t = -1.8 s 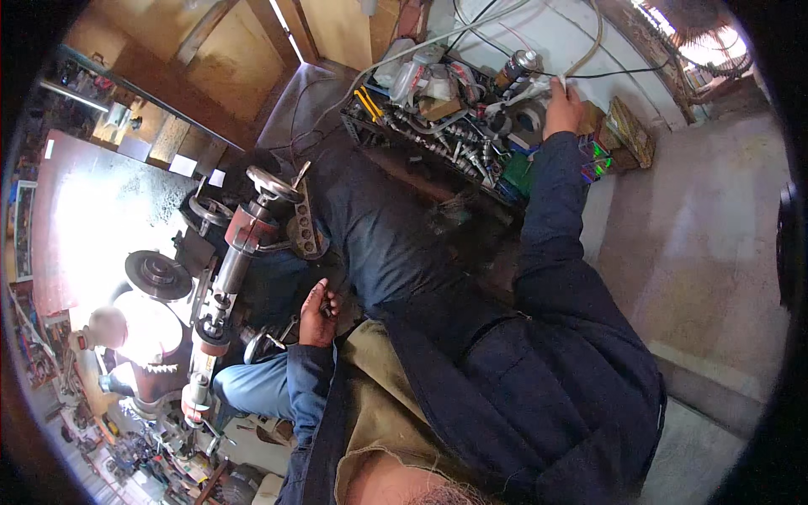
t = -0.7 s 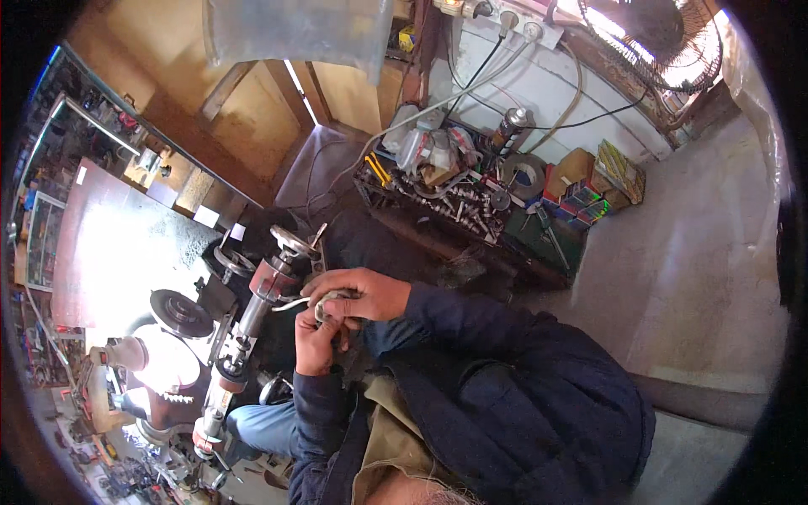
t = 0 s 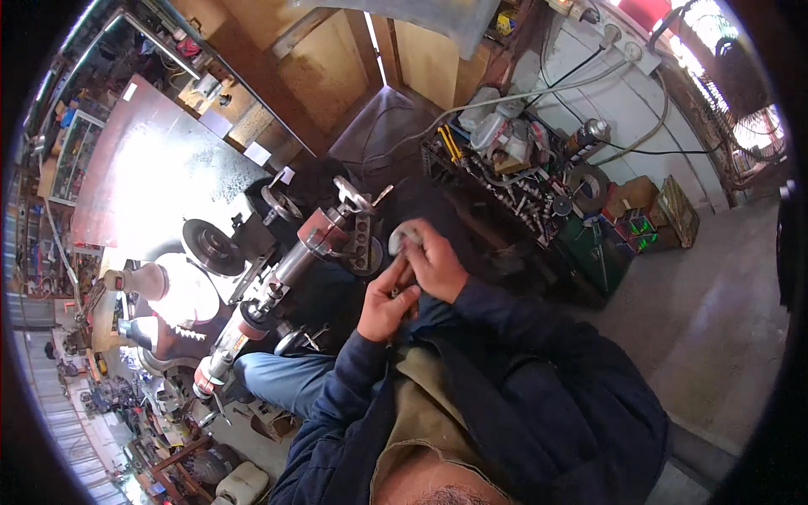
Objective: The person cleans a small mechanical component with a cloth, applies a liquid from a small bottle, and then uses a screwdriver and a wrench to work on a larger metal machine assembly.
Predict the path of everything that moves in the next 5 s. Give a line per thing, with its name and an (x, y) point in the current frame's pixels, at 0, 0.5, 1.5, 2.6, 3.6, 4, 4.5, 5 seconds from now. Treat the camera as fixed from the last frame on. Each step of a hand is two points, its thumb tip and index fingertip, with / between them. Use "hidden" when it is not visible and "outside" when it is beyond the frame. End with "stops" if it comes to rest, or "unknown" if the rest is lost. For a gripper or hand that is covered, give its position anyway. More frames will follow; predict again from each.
grey-white cloth rag: (403, 237) (581, 158) (631, 193) (588, 199) (595, 202) stops
small steel camshaft: (404, 298) (373, 282) (407, 285) (404, 275) (382, 276) (432, 307) (439, 316) (437, 321)
left hand: (415, 287)/(411, 252) (324, 268)/(372, 250) (393, 272)/(407, 261) (391, 271)/(401, 251) (390, 283)/(360, 242) (433, 306)/(436, 296) (438, 316)/(444, 304) (435, 305)/(446, 310)
right hand: (407, 235)/(397, 234) (577, 159)/(592, 155) (642, 188)/(642, 186) (562, 204)/(569, 203) (439, 223)/(451, 207) (409, 243)/(440, 200) stops

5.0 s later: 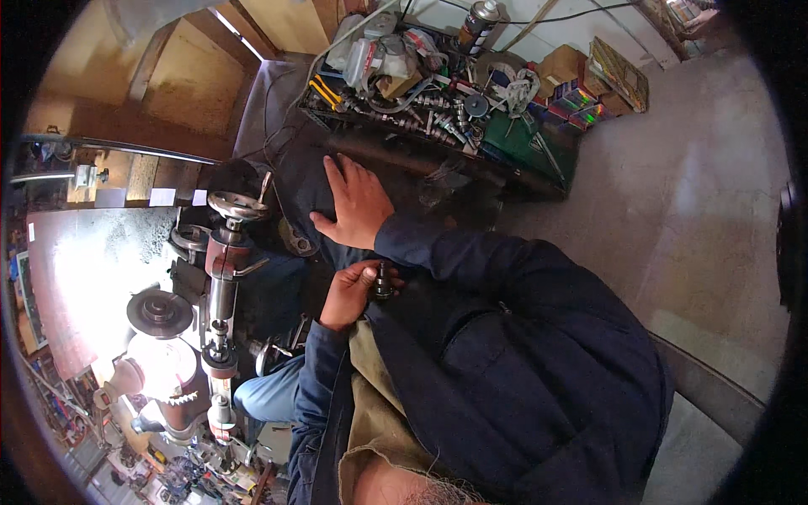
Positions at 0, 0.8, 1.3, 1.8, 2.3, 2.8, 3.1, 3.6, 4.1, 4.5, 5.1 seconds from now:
small steel camshaft: (383, 282) (368, 275) (273, 386) (261, 401) (257, 378) hidden hidden hidden hidden hidden hidden
blue and black handled screwdriver: hidden hidden hidden hidden hidden (499, 155) (497, 152) (512, 142) (472, 145) (420, 151) (327, 336)
bent steel clamp lever: (246, 446) (246, 446) (246, 446) (246, 446) (246, 446) (237, 442) (239, 440) (240, 433) (241, 425) (241, 433) (241, 433)
left hand: (372, 267)/(389, 265) (357, 268)/(367, 261) (257, 384)/(263, 383) (237, 396)/(236, 386) (234, 376)/(238, 370) (239, 449)/(247, 443) (245, 438)/(254, 434) (259, 423)/(262, 424) (246, 412)/(259, 406) (273, 403)/(282, 395) (262, 367)/(270, 359)
right hand: (319, 213)/(332, 156) (328, 200)/(334, 149) (328, 193)/(341, 146) (516, 128)/(518, 130) (507, 108)/(509, 111) (547, 128)/(552, 134) (508, 156)/(530, 159) (498, 137)/(513, 143) (508, 99)/(510, 106) (386, 110)/(392, 119) (325, 351)/(310, 338)

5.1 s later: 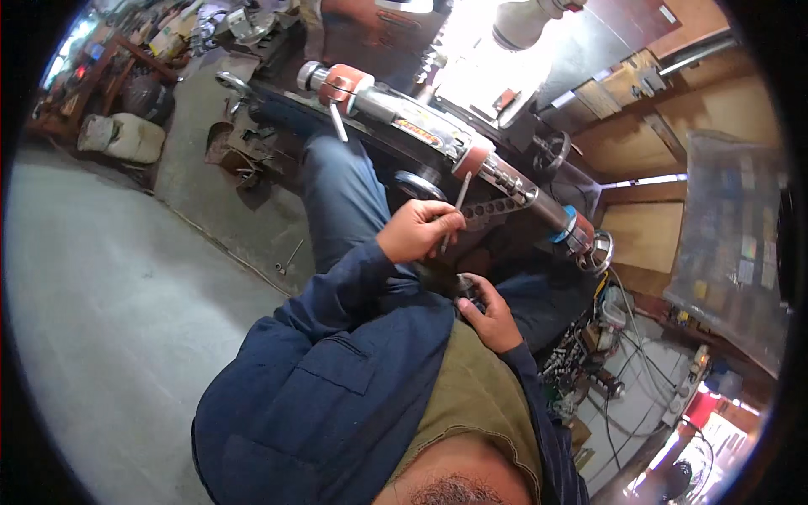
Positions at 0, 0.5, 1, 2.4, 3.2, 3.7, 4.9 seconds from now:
small steel camshaft: hidden hidden hidden (443, 147) (442, 143) (433, 145) (438, 132)
blue and black handled screwdriver: (470, 292) (508, 248) (488, 296) (505, 134) (480, 136) (465, 133) (462, 131)
long steel screwdriver bit: (457, 208) (454, 247) (445, 295) (477, 90) (440, 116) (423, 128) (421, 129)
left hand: (460, 218)/(464, 229) (447, 254)/(446, 265) (428, 302)/(419, 299) (431, 130)/(434, 126) (434, 125)/(435, 123) (440, 132)/(440, 127) (371, 111)/(412, 101)
right hand: (466, 295)/(467, 272) (498, 257)/(504, 231) (483, 307)/(473, 287) (482, 138)/(493, 132) (469, 141)/(464, 123) (444, 143)/(451, 121) (434, 145)/(455, 121)

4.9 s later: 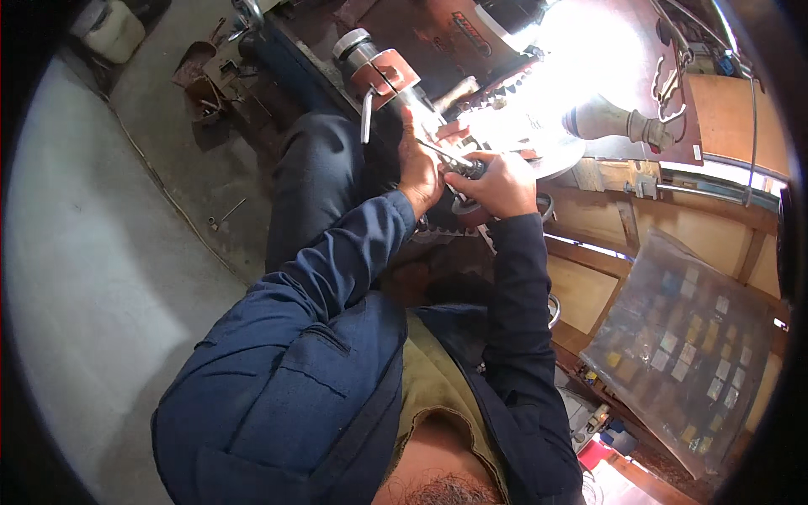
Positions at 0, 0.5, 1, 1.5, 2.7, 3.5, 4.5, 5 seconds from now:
small steel camshaft: (451, 159) (454, 167) (457, 173) (458, 176) hidden (431, 173) hidden hidden
blue and black handled screwdriver: (473, 168) (538, 167) (556, 164) (550, 80) (376, 73) (270, 59) (323, 48) (421, 90)
long steel screwdriver bit: (439, 151) (521, 105) (505, 98) (453, 103) hidden (391, 75) hidden hidden
left hand: (399, 111)/(434, 113) (405, 107)/(433, 125) (408, 104)/(437, 132) (411, 109)/(435, 132) (426, 126)/(440, 140) (408, 122)/(415, 136) (435, 129)/(441, 139) (435, 111)/(442, 119)
right hand: (448, 176)/(473, 157) (522, 179)/(536, 143) (548, 182)/(555, 133) (512, 78)/(546, 44) (368, 83)/(357, 45) (273, 66)/(284, 50) (294, 65)/(269, 39) (366, 93)/(343, 68)

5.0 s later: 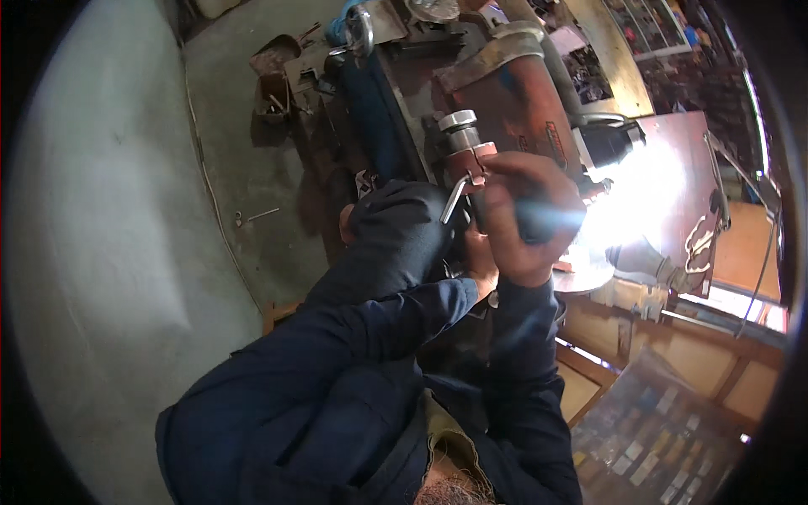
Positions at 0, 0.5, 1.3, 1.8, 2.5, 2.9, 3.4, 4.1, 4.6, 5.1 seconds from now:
blue and black handled screwdriver: (533, 217) (519, 200) (565, 306) (518, 258) (509, 262) stops
left hand: (498, 205)/(500, 212) (502, 212)/(500, 217) (465, 193)/(500, 228) (464, 203)/(501, 220) (469, 193)/(490, 203) (467, 185)/(477, 201) (472, 245)/(460, 234) (464, 99)/(473, 103) (428, 63)/(449, 88) (416, 60)/(444, 84)
right hand: (485, 199)/(476, 168) (493, 168)/(486, 152) (552, 291)/(553, 281) (498, 264)/(520, 242) (496, 265)/(509, 252) stops

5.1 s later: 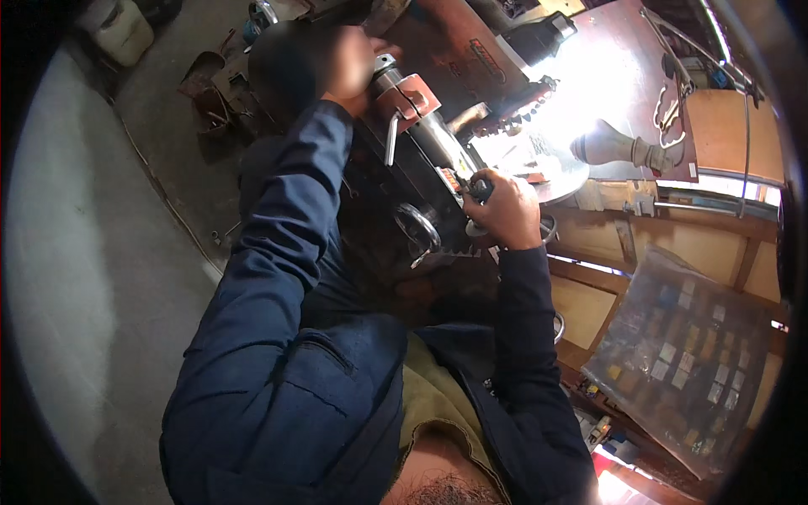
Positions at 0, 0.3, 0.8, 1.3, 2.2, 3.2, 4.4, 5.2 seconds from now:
blue and black handled screwdriver: (480, 188) (486, 194) (489, 196) (493, 199) (560, 122) (437, 100) (334, 261) (434, 321)
long steel screwdriver bit: hidden hidden hidden hidden (448, 96) hidden (416, 238) hidden
left hand: (333, 24)/(369, 39) (288, 22)/(335, 37) (307, 17)/(351, 42) (340, 12)/(371, 60) (434, 42)/(434, 84) (433, 44)/(435, 70) (383, 15)/(384, 26) (368, 43)/(386, 47)
right hand: (470, 198)/(482, 180) (473, 199)/(484, 185) (473, 203)/(485, 188) (476, 205)/(486, 189) (624, 128)/(544, 96) (385, 73)/(385, 46) (328, 261)/(325, 229) (429, 322)/(433, 311)

